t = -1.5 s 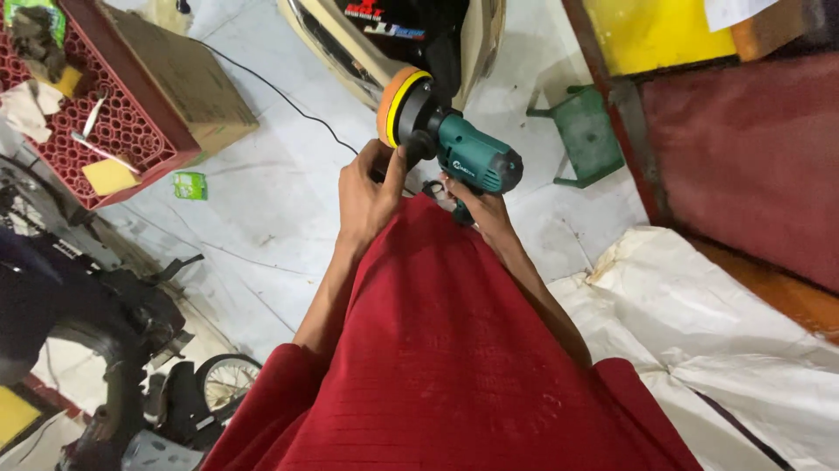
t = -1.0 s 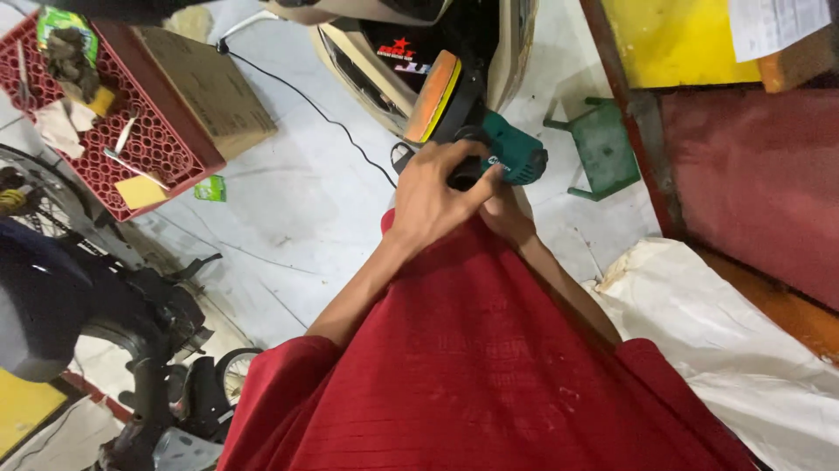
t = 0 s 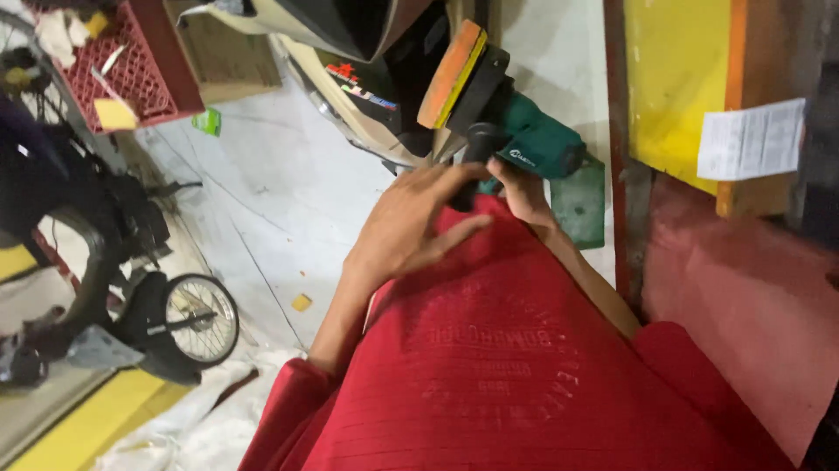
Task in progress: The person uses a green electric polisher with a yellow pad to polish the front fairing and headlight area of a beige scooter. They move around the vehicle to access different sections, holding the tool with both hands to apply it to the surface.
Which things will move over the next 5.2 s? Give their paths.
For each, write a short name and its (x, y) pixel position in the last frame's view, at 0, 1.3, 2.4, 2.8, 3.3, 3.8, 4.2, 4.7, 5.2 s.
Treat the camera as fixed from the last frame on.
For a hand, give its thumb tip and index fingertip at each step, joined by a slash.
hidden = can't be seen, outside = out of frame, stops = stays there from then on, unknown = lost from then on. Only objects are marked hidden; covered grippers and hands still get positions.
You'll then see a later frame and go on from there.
green electric polisher with orange-yellow pad: (505, 115) (378, 195) (306, 209) (281, 209) (238, 171) (209, 156) (189, 189) (178, 163) (193, 79)
left hand: (481, 219)/(479, 171) (385, 218)/(374, 192) (345, 232)/(336, 246) (313, 234)/(308, 240) (264, 198)/(249, 208) (222, 187)/(200, 197) (204, 213)/(187, 222) (182, 187)/(170, 197) (175, 115)/(162, 112)
right hand: (484, 164)/(479, 157) (389, 231)/(380, 157) (554, 268)/(547, 264) (494, 288)/(492, 284) (426, 313)/(424, 306) (392, 296)/(404, 283) (373, 299)/(370, 293) (399, 297)/(374, 290) (380, 229)/(419, 216)

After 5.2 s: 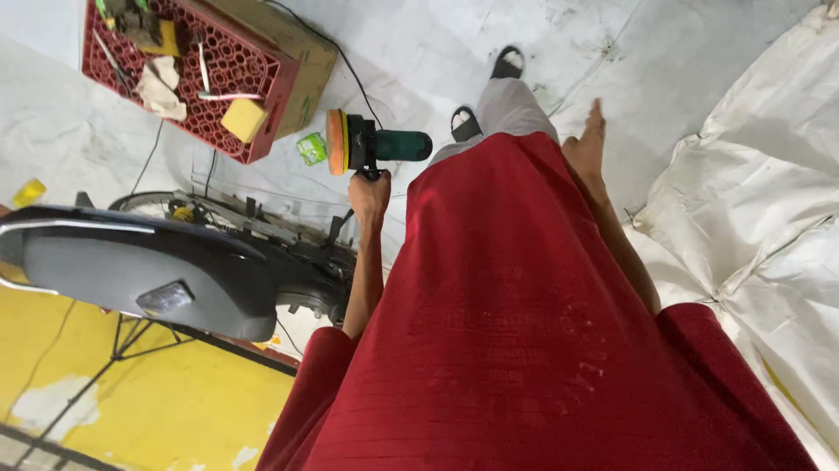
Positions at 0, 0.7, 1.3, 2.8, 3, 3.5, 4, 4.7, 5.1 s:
green electric polisher with orange-yellow pad: (375, 144) outside outside outside outside outside outside outside outside
left hand: (382, 174)/(375, 181) outside outside outside outside outside outside outside outside
right hand: (575, 142)/(603, 96) (381, 19)/outside outside outside outside outside outside outside outside

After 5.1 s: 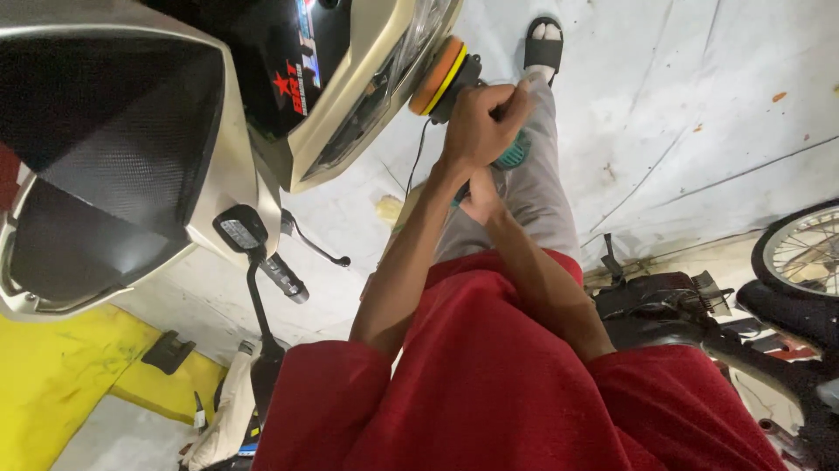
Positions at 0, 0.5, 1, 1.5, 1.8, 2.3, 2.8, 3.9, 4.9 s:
green electric polisher with orange-yellow pad: (464, 99) (413, 178) (384, 204) (421, 163) (449, 126) (490, 73) (496, 55) (441, 134) (384, 176)
left hand: (528, 90)/(502, 116) (460, 172)/(441, 197) (417, 202)/(407, 230) (476, 158)/(459, 183) (513, 115)/(490, 141) (567, 46)/(542, 75) (566, 8)/(540, 44) (505, 113)/(490, 138) (429, 161)/(420, 188)
right hand: (445, 193)/(443, 157) (402, 252)/(401, 220) (392, 248)/(381, 245) (404, 237)/(406, 214) (433, 194)/(431, 176) (483, 130)/(476, 121) (485, 150)/(487, 103) (449, 182)/(431, 186) (392, 237)/(386, 235)

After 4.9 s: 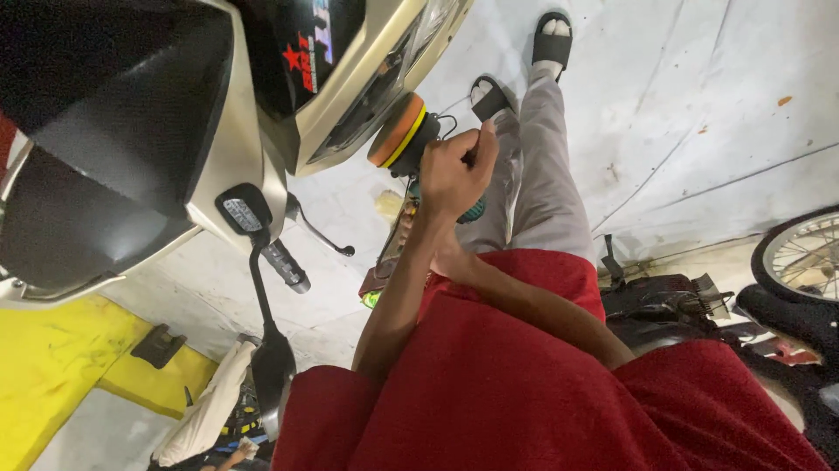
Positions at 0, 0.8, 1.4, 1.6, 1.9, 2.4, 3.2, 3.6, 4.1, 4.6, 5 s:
green electric polisher with orange-yellow pad: (425, 152) (487, 64) (509, 17) (515, 7) (513, 9) (506, 28) (500, 48) (501, 52) (477, 90) (462, 105) (438, 151)
left hand: (493, 127)/(476, 158) (560, 24)/(535, 60) outside/(542, 3) outside outside outside/(540, 11) outside/(516, 26) outside/(499, 35) (436, 80)/(438, 126) (419, 147)/(403, 149) (437, 161)/(423, 135)
right hand: (420, 220)/(414, 218) (459, 170)/(463, 132) (502, 75)/(497, 91) (501, 69)/(502, 77) (500, 74)/(502, 78) (498, 92)/(494, 104) (481, 120)/(476, 115) (483, 113)/(480, 116) (473, 159)/(462, 139) (476, 159)/(473, 133) (477, 135)/(459, 113)

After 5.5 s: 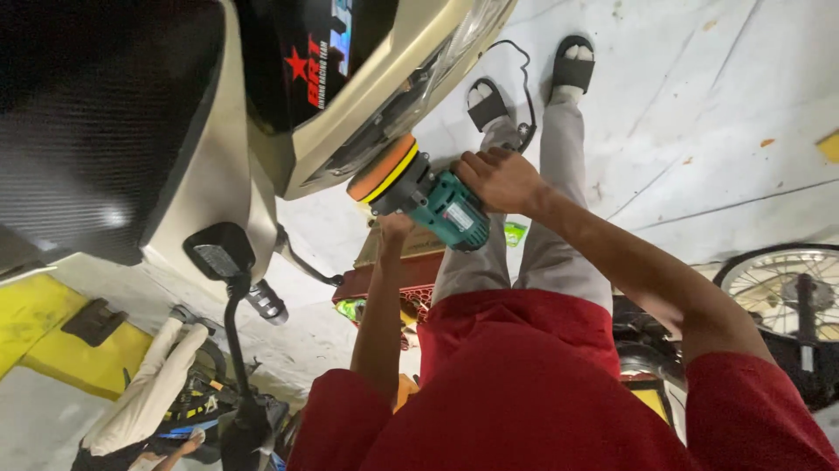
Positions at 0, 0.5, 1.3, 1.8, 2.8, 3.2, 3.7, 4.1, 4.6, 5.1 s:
green electric polisher with orange-yellow pad: (425, 196) (422, 191) (425, 173) (437, 162) (461, 142) (469, 133) (463, 139) (456, 146) (440, 170) (413, 208)
left hand: (421, 191)/(416, 165) (430, 193)/(423, 167) (416, 215)/(405, 189) (436, 164)/(427, 141) (463, 149)/(456, 128) (471, 138)/(465, 115) (469, 142)/(457, 115) (457, 160)/(443, 133) (437, 190)/(422, 164) (420, 215)/(407, 193)
right hand: (477, 188)/(464, 167) (474, 186)/(460, 162) (472, 179)/(463, 150) (481, 174)/(471, 142) (492, 139)/(491, 116) (501, 127)/(500, 103) (491, 131)/(489, 100) (485, 145)/(489, 117) (482, 174)/(474, 143) (450, 204)/(447, 182)

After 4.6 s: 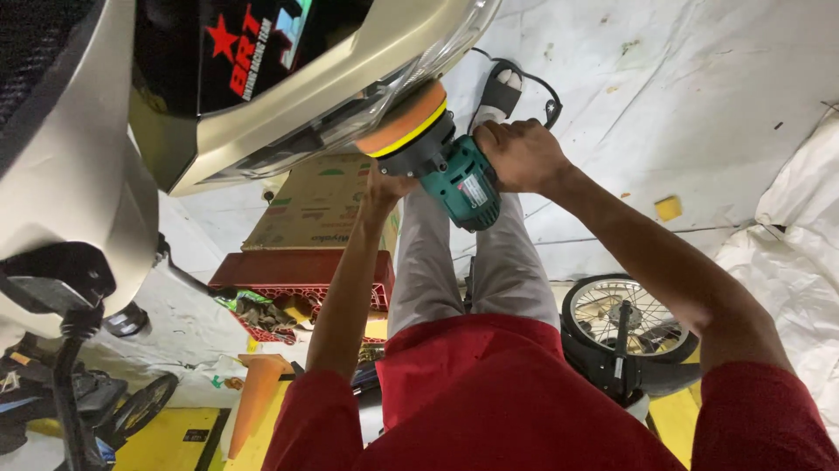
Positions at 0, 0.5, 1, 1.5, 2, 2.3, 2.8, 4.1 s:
green electric polisher with orange-yellow pad: (435, 158) (401, 196) (372, 207) (402, 187) (414, 174) (423, 167) (437, 165) (456, 155)
left hand: (423, 179)/(413, 148) (396, 202)/(387, 177) (378, 203)/(372, 187) (388, 192)/(379, 167) (395, 215)/(386, 189) (396, 228)/(387, 202) (439, 175)/(431, 146) (448, 167)/(443, 141)
right hand: (483, 170)/(483, 137) (454, 199)/(459, 175) (436, 201)/(435, 187) (457, 195)/(456, 174) (471, 184)/(466, 155) (482, 177)/(476, 144) (493, 180)/(487, 144) (499, 160)/(507, 141)

